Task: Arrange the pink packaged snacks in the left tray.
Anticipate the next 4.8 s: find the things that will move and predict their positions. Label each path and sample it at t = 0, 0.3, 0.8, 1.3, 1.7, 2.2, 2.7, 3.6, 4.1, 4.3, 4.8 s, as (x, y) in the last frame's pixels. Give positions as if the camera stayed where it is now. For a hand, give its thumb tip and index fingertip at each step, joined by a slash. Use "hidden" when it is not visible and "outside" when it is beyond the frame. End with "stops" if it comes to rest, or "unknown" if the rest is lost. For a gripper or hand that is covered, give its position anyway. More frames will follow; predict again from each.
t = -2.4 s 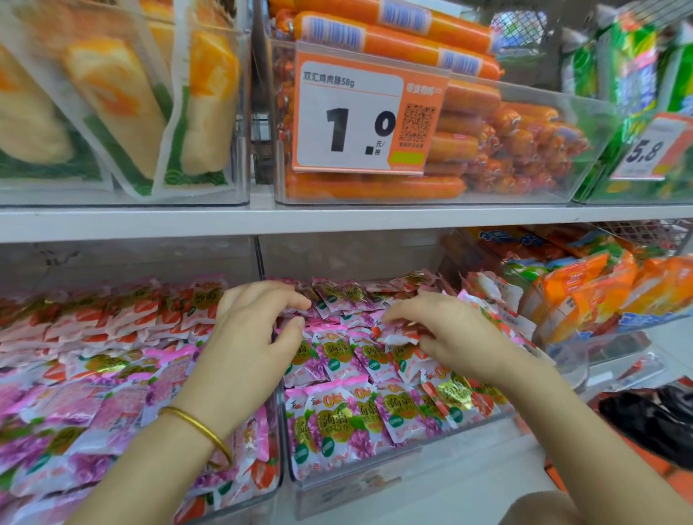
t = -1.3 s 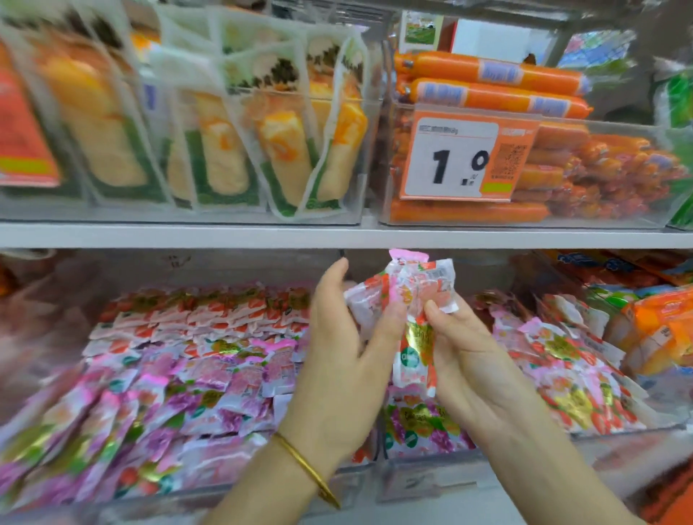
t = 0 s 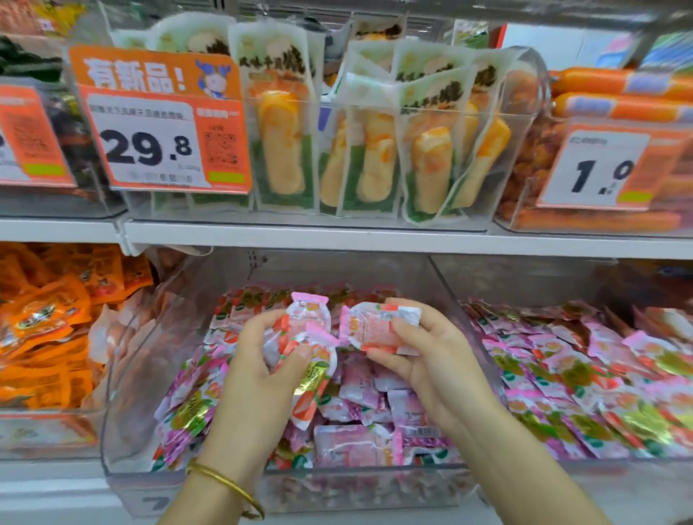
bunch of pink strawberry jelly packets: (310, 368) (338, 343) (349, 342) (353, 336) (333, 334) (352, 337) (376, 287) hidden hidden hidden hidden
pink strawberry jelly packet: (301, 316) (324, 296) (323, 311) (325, 311) (306, 294) (318, 299) (322, 298) (330, 302) (337, 294) hidden hidden
left hand: (315, 335)/(300, 304) (337, 311)/(324, 288) (350, 326)/(339, 286) (345, 318)/(330, 287) (319, 304)/(303, 280) (327, 306)/(317, 292) (303, 298)/(320, 285) (339, 317)/(320, 281) (282, 309)/(275, 271) (242, 309)/(244, 270) (252, 328)/(266, 298)
right hand: (390, 321)/(380, 306) (386, 286)/(368, 267) (354, 290)/(355, 291) (386, 290)/(395, 291) (364, 322)/(351, 314) (343, 325)/(347, 323) (384, 267)/(396, 269) (331, 302)/(324, 310) (343, 278)/(345, 263) (323, 286)/(323, 292) (312, 437)/(319, 373)

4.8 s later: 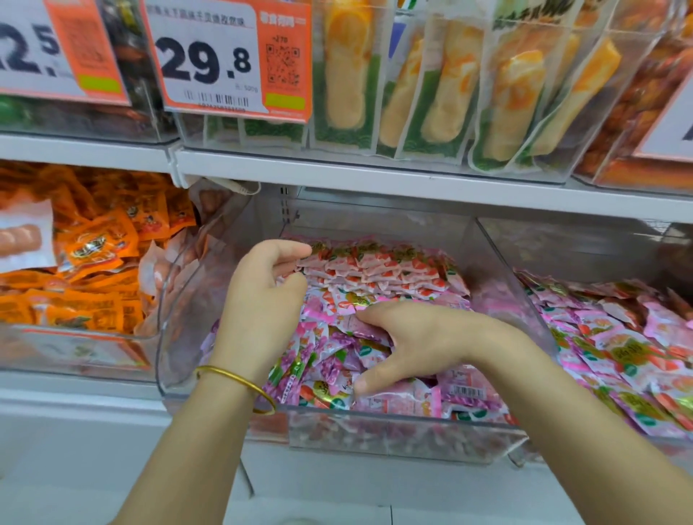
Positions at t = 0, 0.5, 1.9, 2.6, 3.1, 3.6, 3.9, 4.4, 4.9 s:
pink grape jelly packet: hidden (385, 318) (535, 278) (585, 293) (599, 304) (598, 332) (581, 337) (580, 328) hidden
pink grape jelly packet: hidden (378, 284) outside (577, 264) (589, 295) (579, 329) (577, 325) (575, 326) (537, 328)
left hand: (296, 273)/(312, 244) (297, 267)/(315, 241) (551, 273)/(547, 267) (596, 283)/(578, 261) (586, 272)/(576, 250) (540, 302)/(537, 289) (552, 332)/(549, 325) (556, 334)/(560, 318) (447, 281)/(457, 275)
right hand: (351, 384)/(356, 326) (404, 303)/(383, 277) (692, 303)/(690, 294) (616, 274)/(586, 273) (603, 301)/(604, 291) (623, 314)/(586, 297) (585, 353)/(561, 309) (608, 328)/(606, 336) (572, 300)/(538, 285)

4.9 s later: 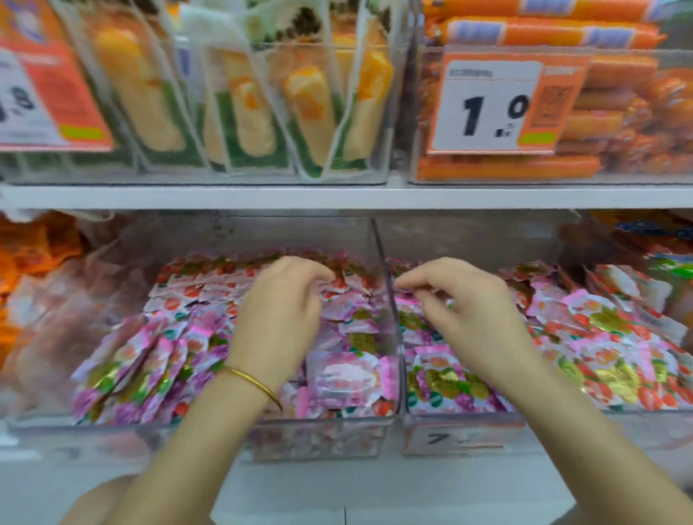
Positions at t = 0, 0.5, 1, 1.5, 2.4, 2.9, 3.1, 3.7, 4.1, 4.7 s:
bunch of pink grape jelly packets: (355, 314) (316, 327) (317, 275) (320, 297) (410, 292) (476, 253) (466, 262) (436, 275) (457, 273) (457, 273)
left hand: (306, 285)/(326, 278) (233, 292)/(256, 281) (283, 274)/(311, 290) (324, 292)/(337, 264) (392, 227)/(411, 248) (403, 272)/(412, 252) (402, 272)/(411, 253) (400, 275)/(409, 256) stops
right hand: (417, 292)/(387, 280) (347, 334)/(318, 304) (347, 283)/(312, 260) (336, 292)/(353, 301) (408, 300)/(407, 297) (476, 242)/(481, 256) (465, 251)/(477, 269) (438, 273)/(430, 269) (500, 279)/(486, 257) (525, 291)/(512, 279)

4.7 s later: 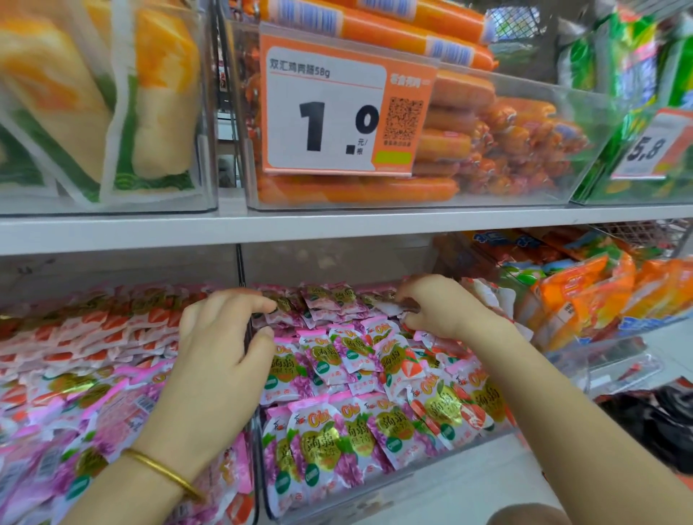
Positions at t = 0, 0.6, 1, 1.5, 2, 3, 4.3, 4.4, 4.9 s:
small stack of strawberry jelly packets: hidden (415, 276) (315, 404) (304, 422) (316, 418) (102, 392) outside outside outside
left hand: (263, 318)/(279, 295) (263, 317)/(279, 296) (262, 320)/(280, 303) (260, 320)/(276, 305) (258, 321)/(279, 310) (173, 444)/(136, 334) outside outside outside
right hand: (406, 310)/(394, 296) (422, 276)/(417, 272) (344, 409)/(319, 400) (311, 406)/(316, 348) (319, 378)/(340, 340) (90, 346)/(136, 313) outside outside/(3, 270) outside

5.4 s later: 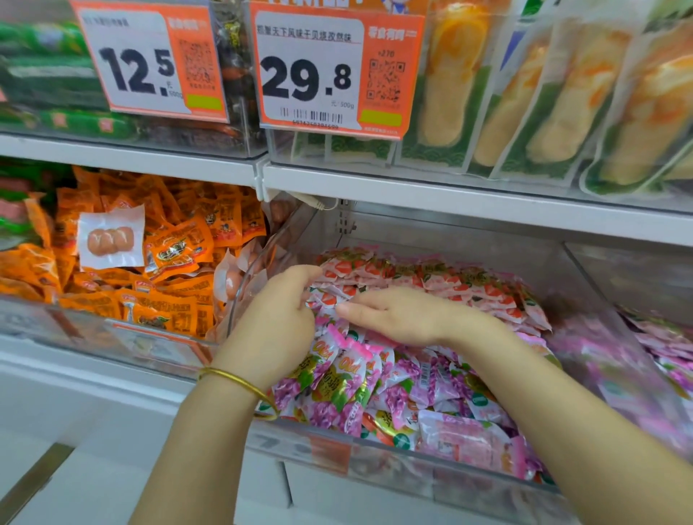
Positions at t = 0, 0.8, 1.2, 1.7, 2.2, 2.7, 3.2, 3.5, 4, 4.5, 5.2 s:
bunch of pink grape jelly packets: (342, 381) (361, 386) (388, 387) (452, 335) (577, 309) (605, 302) outside outside outside outside outside
left hand: (297, 300)/(322, 259) (326, 292)/(349, 262) (332, 293)/(358, 270) (440, 313)/(419, 264) (556, 316)/(524, 295) (568, 297)/(544, 272) outside outside outside outside outside
right hand: (333, 308)/(343, 325) (364, 361)/(366, 334) (396, 354)/(385, 323) (467, 315)/(464, 288) (602, 275)/(601, 282) (622, 305)/(622, 277) outside outside outside outside outside

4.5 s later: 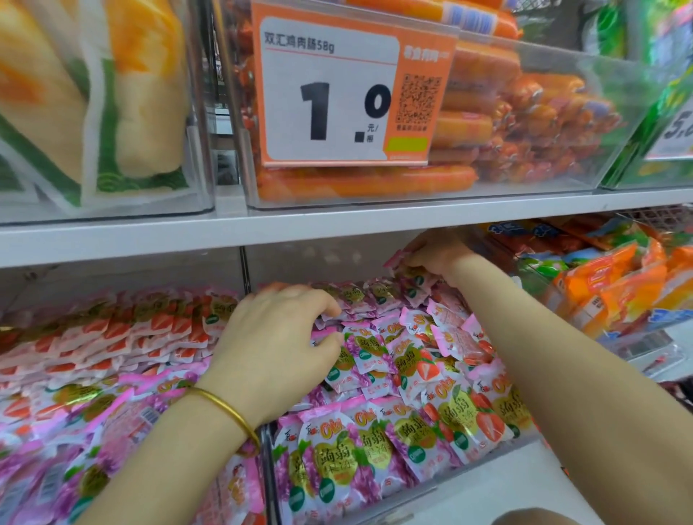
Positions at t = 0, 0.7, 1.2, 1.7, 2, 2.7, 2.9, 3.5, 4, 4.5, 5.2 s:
bunch of pink grape jelly packets: (412, 274) (410, 256) (385, 292) (414, 289) (414, 289) (414, 289) (414, 289) hidden hidden hidden hidden
bunch of pink strawberry jelly packets: hidden hidden hidden hidden hidden (469, 291) (485, 289) (435, 307) (72, 392) outside outside
left hand: (348, 316)/(354, 289) (349, 313)/(355, 289) (348, 316)/(354, 292) (349, 316)/(353, 295) (350, 319)/(353, 296) (352, 323)/(350, 303) (354, 327)/(347, 308) (363, 313)/(352, 255) (54, 449)/(106, 347) (7, 425)/outside outside
right hand: (402, 260)/(405, 260) (410, 249)/(406, 241) (391, 282)/(403, 290) (437, 287)/(430, 265) (464, 290)/(445, 267) (480, 293)/(481, 289) (498, 288)/(496, 286) (441, 300)/(441, 261) (97, 364)/(65, 333) (22, 373)/(7, 406) outside/(11, 417)

